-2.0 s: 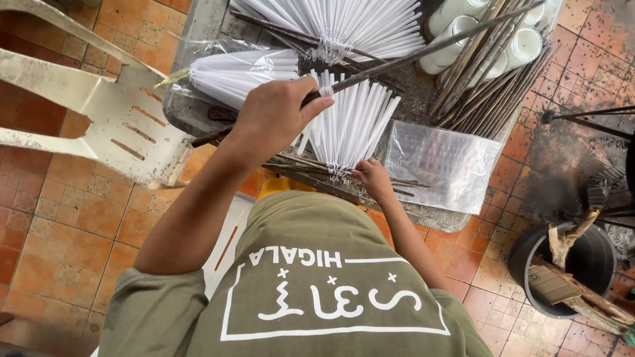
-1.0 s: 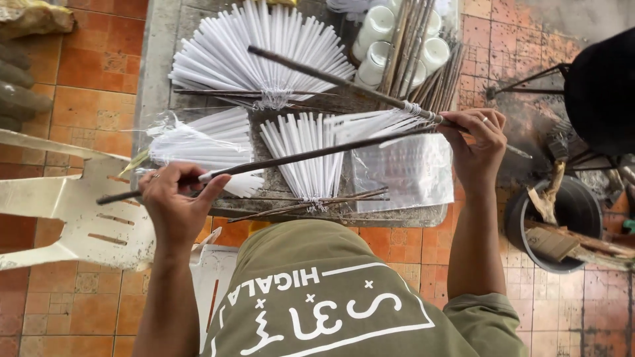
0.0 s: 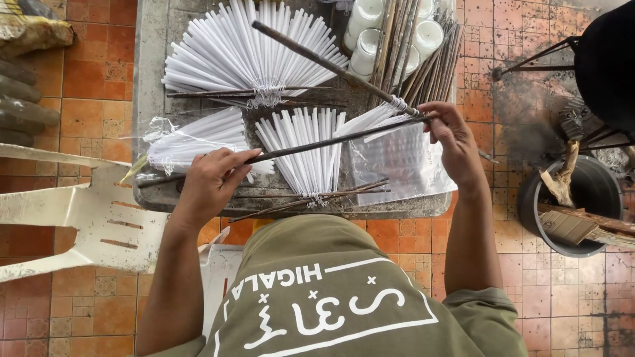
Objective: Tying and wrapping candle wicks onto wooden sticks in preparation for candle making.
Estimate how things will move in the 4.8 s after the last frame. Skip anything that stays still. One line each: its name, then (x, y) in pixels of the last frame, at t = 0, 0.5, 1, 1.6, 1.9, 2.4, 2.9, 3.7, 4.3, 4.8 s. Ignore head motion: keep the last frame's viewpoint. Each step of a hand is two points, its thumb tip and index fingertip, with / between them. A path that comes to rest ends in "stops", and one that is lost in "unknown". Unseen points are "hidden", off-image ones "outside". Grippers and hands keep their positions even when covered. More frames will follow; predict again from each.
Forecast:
dark wooden stick with white candles: (273, 156) (226, 169) (246, 175) (217, 169) (208, 166) (184, 164) (186, 164) (307, 154) (272, 142) (279, 146)
brown wooden candle stick: (382, 95) (352, 148) (361, 113) (361, 114) (364, 117) (359, 126) (345, 132) (327, 149) (427, 73) (412, 23)
left hand: (245, 167)/(255, 153) (277, 172)/(300, 148) (270, 173)/(274, 159) (253, 159)/(258, 148) (256, 152)/(261, 145) (254, 150)/(256, 146) (262, 152)/(266, 151) (306, 163)/(294, 159) (277, 150)/(263, 152) (291, 152)/(281, 153)
right hand: (433, 119)/(424, 110) (375, 159)/(369, 144) (405, 138)/(407, 125) (400, 124)/(404, 118) (400, 126)/(403, 120) (393, 131)/(393, 129) (383, 138)/(382, 131) (374, 170)/(375, 158) (419, 105)/(426, 96) (399, 49)/(408, 37)

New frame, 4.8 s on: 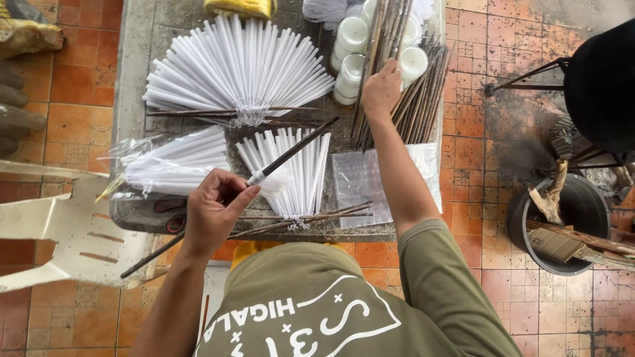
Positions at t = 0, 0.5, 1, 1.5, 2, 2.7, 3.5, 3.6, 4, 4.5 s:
dark wooden stick with white candles: (243, 186) (241, 179) (222, 209) (220, 218) (244, 190) (184, 210) (193, 208) (193, 205) (183, 206) (198, 195)
brown wooden candle stick: hidden hidden hidden (288, 232) (288, 232) (316, 161) (329, 144) (329, 142) (328, 156) (326, 163)
left hand: (256, 193)/(244, 194) (253, 177)/(248, 171) (244, 195)/(238, 186) (242, 210)/(234, 196) (248, 199)/(241, 190) (173, 233)/(163, 223) (189, 214)/(179, 209) (187, 212)/(177, 207) (189, 206)/(179, 200) (205, 198)/(197, 194)
right hand: (382, 74)/(391, 63) (317, 115)/(323, 88) (285, 166)/(287, 152) (263, 203)/(254, 194) (284, 196)/(284, 172) (321, 180)/(321, 178) (395, 143)/(404, 136) (392, 140)/(400, 135) (382, 141)/(387, 140) (370, 153)/(369, 150)

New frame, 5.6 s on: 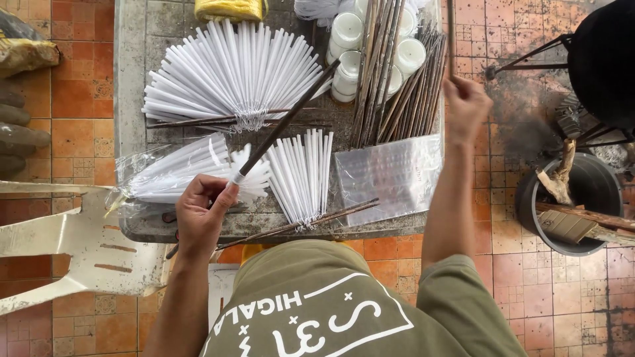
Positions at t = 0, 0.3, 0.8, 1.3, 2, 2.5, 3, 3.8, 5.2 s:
dark wooden stick with white candles: (246, 169) (249, 164) (261, 178) (242, 221) (178, 215) (236, 179) stops
brown wooden candle stick: (451, 55) (397, 47) hidden hidden hidden hidden hidden hidden hidden
grey-brown wooden stick with white candles: (306, 224) (306, 224) (306, 224) (307, 209) (312, 172) (211, 255) (177, 278) (163, 267) (155, 271)
left hand: (239, 185)/(235, 186) (238, 186)/(232, 185) (251, 196)/(243, 194) (220, 247)/(210, 235) (195, 242)/(205, 243) (286, 218)/(268, 180) (272, 214)/(268, 201) (266, 215)/(267, 205) (267, 214)/(260, 199)
right hand: (434, 82)/(440, 80) (388, 62)/(397, 62) (320, 199)/(322, 194) (323, 211)/(323, 203) (345, 167)/(347, 147) (323, 196)/(313, 178) (300, 205)/(289, 193) (288, 204)/(284, 195) (295, 204)/(289, 198)

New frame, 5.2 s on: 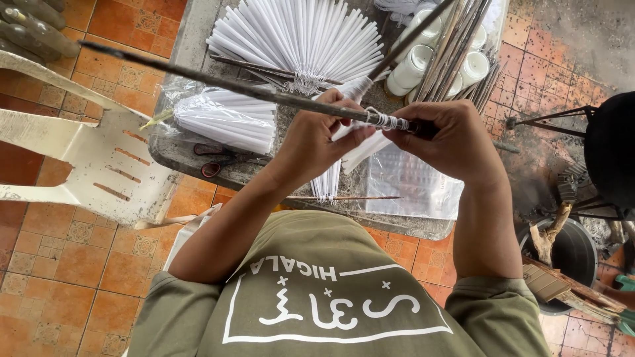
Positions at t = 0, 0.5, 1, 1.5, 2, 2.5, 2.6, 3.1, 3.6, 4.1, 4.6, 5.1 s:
dark wooden stick with white candles: (355, 91) (358, 114) (356, 120) (347, 101) (315, 117) (280, 159) (280, 160) (280, 153) (333, 132) (329, 104) outside (307, 79)
grey-brown wooden stick with white candles: (337, 111) (346, 100) (351, 100) (333, 130) (368, 131) (392, 99) (395, 97) (393, 103) (360, 151) (368, 162) (409, 127) (361, 48)
left hand: (371, 135)/(365, 122) (356, 153)/(349, 153) (362, 154)/(355, 159) (357, 142)/(353, 141) (316, 150)/(309, 114) (272, 166)/(277, 157) (271, 166)/(277, 158) (278, 155)/(282, 150) (317, 156)/(320, 148) (325, 108)/(323, 89) outside (300, 73)/(308, 69)
right hand: (393, 137)/(392, 128) (403, 128)/(402, 119) (402, 127)/(404, 117) (383, 152)/(381, 145) (407, 116)/(411, 115) (432, 70)/(439, 90) (436, 68)/(444, 90) (425, 80)/(440, 96) (361, 146)/(347, 119) (385, 192)/(375, 188) (397, 170)/(388, 168) (364, 67)/(363, 61)

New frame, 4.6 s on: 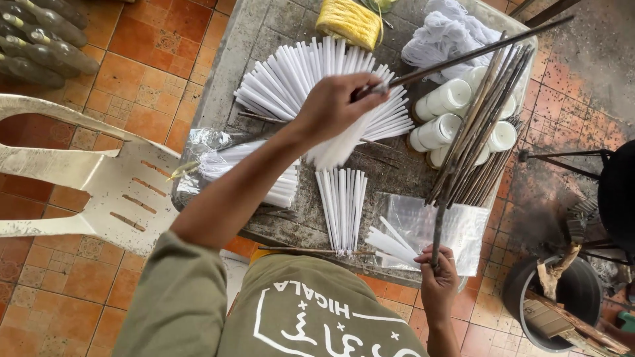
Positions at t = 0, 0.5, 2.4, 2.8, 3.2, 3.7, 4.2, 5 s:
dark wooden stick with white candles: (385, 87) (332, 138) stops
grey-brown wooden stick with white candles: (440, 220) (402, 160) (418, 250) (353, 260) (348, 257) (345, 249) stops
left hand: (382, 98)/(384, 94) (327, 135)/(335, 131) (420, 273)/(415, 264) (355, 270)/(359, 263) (341, 259)/(345, 255) (328, 253)/(329, 246) (333, 252)/(334, 244) (326, 194)/(326, 188)
right hand: (426, 262)/(418, 261) (405, 179)/(403, 171) unknown

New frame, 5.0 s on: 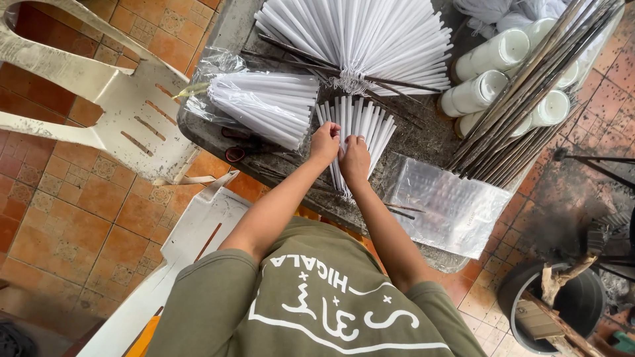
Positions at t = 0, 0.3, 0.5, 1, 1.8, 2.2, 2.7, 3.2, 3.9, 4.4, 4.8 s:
dark-handled scissors: (245, 145) (245, 145) (245, 145) (245, 145) (245, 145) (245, 145) (245, 145) (246, 146) (277, 90) outside outside
left hand: (336, 138)/(338, 130) (335, 131)/(337, 127) (343, 125)/(343, 127) (348, 134)/(345, 134) (344, 139)/(345, 139) (338, 139)/(343, 140) (283, 170)/(286, 167) (234, 149)/(243, 136) (263, 108)/(266, 99) (335, 4)/(329, 8) outside
right hand: (338, 149)/(347, 142) (340, 144)/(347, 145) (341, 146)/(348, 145) (340, 152)/(345, 149) (340, 157)/(342, 155) (338, 159)/(342, 157) (354, 241)/(357, 251) (367, 266)/(358, 259) (363, 222)/(361, 229) (329, 148)/(333, 146) (332, 127)/(336, 129)

